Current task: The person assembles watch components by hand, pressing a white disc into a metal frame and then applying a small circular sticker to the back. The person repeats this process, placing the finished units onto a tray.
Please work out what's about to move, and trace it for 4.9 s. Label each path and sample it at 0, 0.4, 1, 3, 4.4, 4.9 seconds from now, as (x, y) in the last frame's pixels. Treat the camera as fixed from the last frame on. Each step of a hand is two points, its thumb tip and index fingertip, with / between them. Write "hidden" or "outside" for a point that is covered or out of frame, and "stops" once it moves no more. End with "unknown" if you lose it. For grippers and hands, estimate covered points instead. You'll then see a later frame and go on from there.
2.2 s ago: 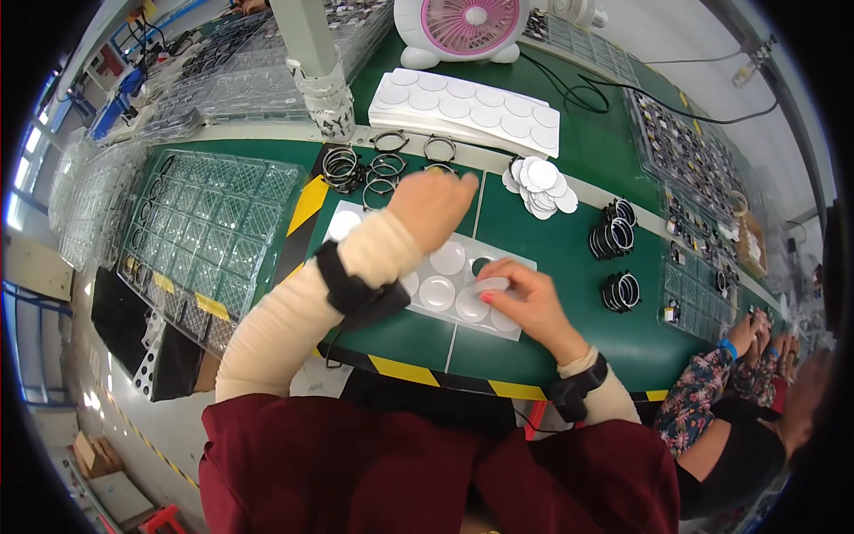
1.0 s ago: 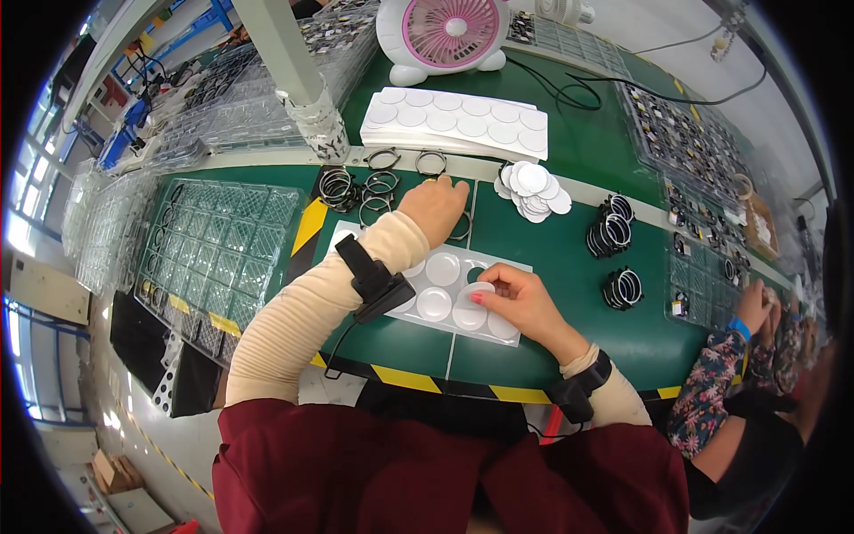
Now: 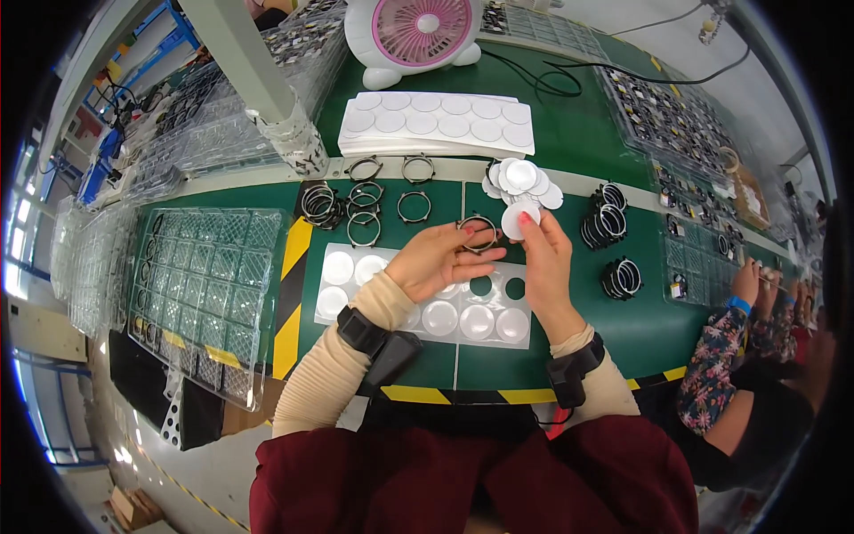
white adhesive disc: (520, 220) (505, 232) (483, 245) (479, 289) (482, 252) (478, 250)
black metal watch frame: (478, 235) (479, 238) (482, 247) (459, 223) (482, 254) (478, 251)
left hand: (467, 227)/(485, 228) (453, 209)/(492, 227) (464, 219)/(484, 233) (436, 197)/(460, 213) (465, 223)/(482, 236) (461, 222)/(480, 235)
right hand: (525, 218)/(514, 214) (511, 226)/(501, 227) (484, 245)/(499, 227) (497, 280)/(496, 286) (474, 243)/(484, 231) (469, 249)/(469, 239)

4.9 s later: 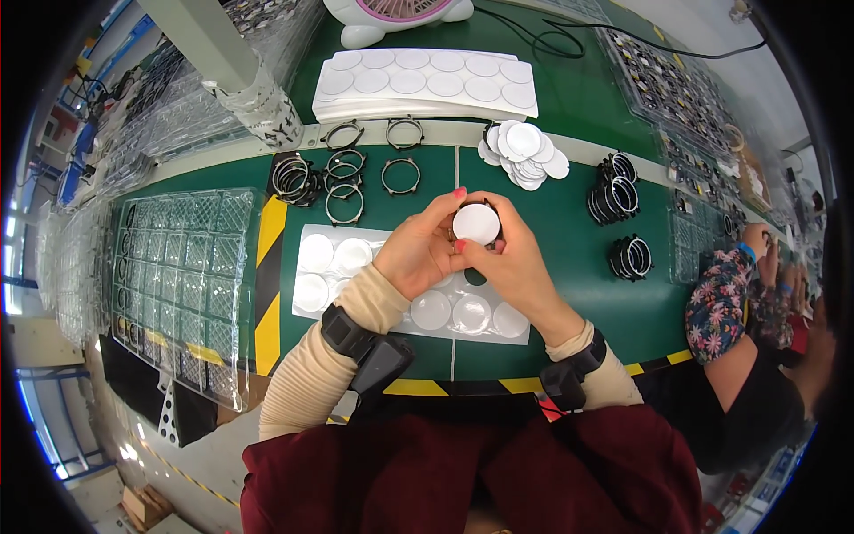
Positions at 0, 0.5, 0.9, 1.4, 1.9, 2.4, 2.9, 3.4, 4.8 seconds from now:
white adhesive disc: (475, 224) (472, 217) (465, 219) (526, 153) hidden hidden hidden hidden hidden
black metal watch frame: (475, 226) (472, 218) (467, 211) (473, 218) (645, 253) (639, 257) stops
clear sheet of white discs: (411, 287) (411, 287) (411, 287) (411, 287) (411, 287) (419, 283) (449, 291) (458, 284) (458, 284)
white adhesive disc: hidden hidden hidden hidden hidden (441, 263) (468, 270) (466, 313) (481, 212)
black metal watch frame: (400, 176) (400, 176) (400, 176) (400, 176) (400, 176) (400, 176) (400, 176) (404, 176) (479, 219)
left hand: (455, 192)/(477, 206) (451, 186)/(474, 200) (441, 185)/(466, 203) (450, 201)/(456, 214) (481, 215)/(508, 231) (412, 280)/(396, 262) (440, 289)/(426, 266) (404, 212)/(407, 197) (452, 185)/(482, 201)
right hand: (465, 225)/(465, 212) (472, 236)/(469, 199) (483, 225)/(484, 202) (528, 163)/(543, 133) (629, 261)/(656, 231) (475, 269)/(478, 222) (466, 283)/(447, 238) (466, 321)/(464, 311) (484, 211)/(494, 192)

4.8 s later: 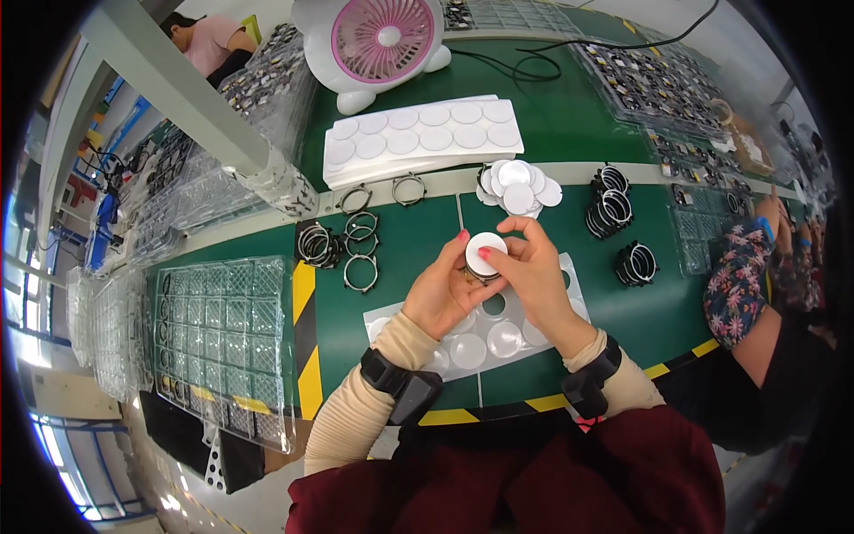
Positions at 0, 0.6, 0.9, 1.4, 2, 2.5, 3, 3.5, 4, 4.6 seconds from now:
white adhesive disc: (486, 254) (487, 259) (488, 260) (485, 264) (482, 265) (485, 267) (519, 192) hidden hidden hidden
black metal watch frame: (484, 260) (486, 262) (487, 261) (484, 262) (485, 264) (472, 257) (467, 253) (482, 264) stops
left hand: (458, 233)/(487, 242) (461, 236)/(484, 245) (463, 237)/(483, 246) (457, 241)/(482, 245) (460, 241)/(483, 247) (445, 234)/(468, 243) (444, 227)/(477, 242) (460, 237)/(487, 242) stops
right hand: (489, 252)/(496, 233) (487, 258)/(497, 238) (483, 255)/(491, 237) (469, 263)/(467, 254) (477, 269)/(472, 240) (487, 262)/(490, 241) (524, 188)/(534, 163) (481, 254)/(471, 238) stops

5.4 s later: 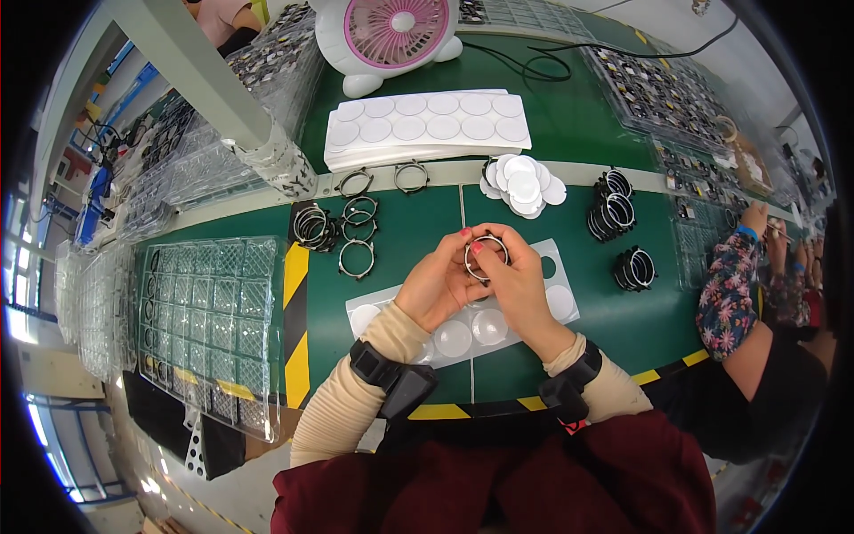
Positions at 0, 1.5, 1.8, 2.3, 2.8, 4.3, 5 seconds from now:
black metal watch frame: (486, 259) (483, 258) (480, 254) (462, 234) (464, 237) (459, 239) (471, 250)
left hand: (465, 231)/(490, 244) (461, 232)/(485, 238) (454, 230)/(483, 234) (435, 221)/(467, 223) (438, 220)/(469, 223) (435, 211)/(476, 222) (456, 223)/(482, 236)
right hand: (479, 249)/(473, 235) (484, 245)/(470, 235) (493, 244)/(477, 224) (501, 233)/(499, 202) (494, 237)/(493, 215) (569, 212)/(568, 204) (477, 263)/(477, 259)

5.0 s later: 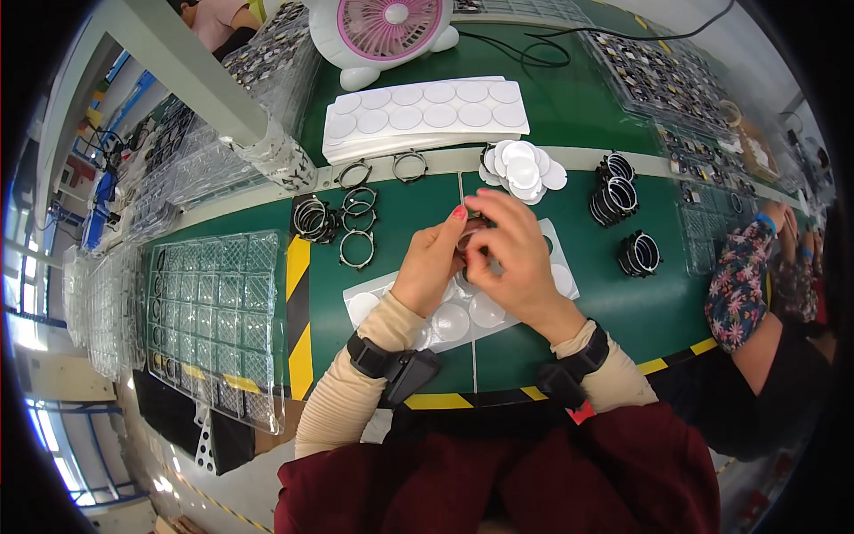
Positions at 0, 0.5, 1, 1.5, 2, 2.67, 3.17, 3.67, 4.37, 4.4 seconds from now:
black metal watch frame: (472, 238) (468, 235) (473, 238) (459, 229) (472, 236) (454, 221) (473, 238) (467, 238) (476, 262) (478, 263)
thin ring-shaped sticker: hidden hidden hidden (524, 206) (487, 227) (584, 189) (549, 189) (527, 197) (486, 216) (482, 220)
left hand: (456, 211)/(483, 223) (445, 201)/(476, 216) (456, 208)/(483, 221) (438, 200)/(475, 215) (450, 209)/(481, 221) (429, 194)/(467, 204) (452, 205)/(487, 218) (463, 207)/(485, 227) (486, 230)/(501, 242) (483, 228)/(497, 241)
right hand: (478, 250)/(477, 246) (477, 253)/(477, 246) (487, 243)/(491, 239) (552, 211)/(554, 200) (487, 236)/(493, 227) (611, 188)/(591, 178) (567, 197)/(553, 180) (531, 211)/(532, 187) (498, 237)/(496, 219) (496, 239)/(495, 220)

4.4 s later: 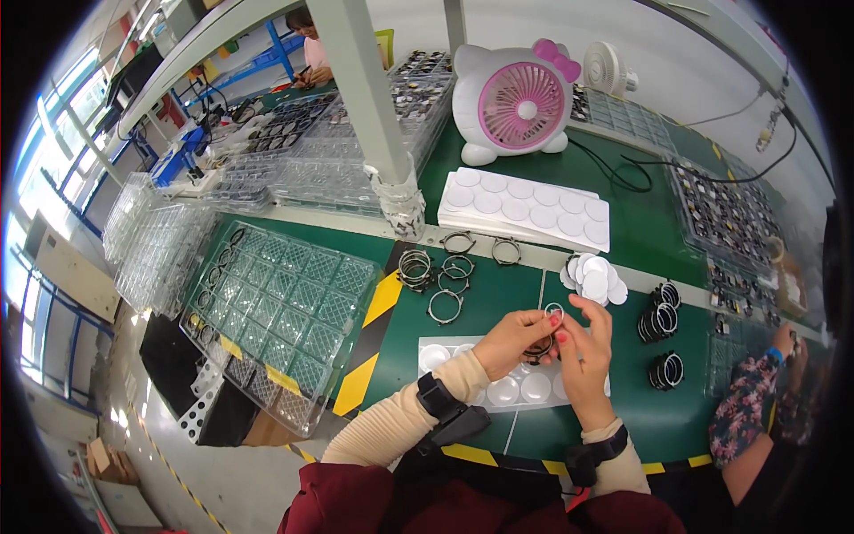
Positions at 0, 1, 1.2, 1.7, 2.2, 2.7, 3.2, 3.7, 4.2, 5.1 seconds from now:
clear sheet of white discs: (514, 372) (514, 372) (514, 372) (514, 372) (514, 372) (514, 372) (514, 372) (514, 372) (514, 372) (544, 367)
thin ring-shaped sticker: (554, 314) (533, 314) (529, 323) (594, 301) (619, 322) hidden hidden hidden hidden hidden
left hand: (552, 320)/(559, 334) (524, 318)/(530, 331) (522, 321)/(528, 333) (555, 340)/(561, 332) (576, 311)/(591, 280) (568, 298)/(568, 280) (534, 358)/(538, 337) (574, 306)/(561, 296) (579, 266)/(560, 262) (489, 367)/(496, 339)
right hand: (561, 332)/(564, 316) (558, 324)/(561, 306) (545, 335)/(541, 317) (608, 303)/(605, 284) (626, 322)/(622, 306) (609, 279)/(609, 275) (602, 278)/(604, 278) (616, 294)/(610, 293) (602, 287)/(591, 282) (533, 356)/(538, 322)

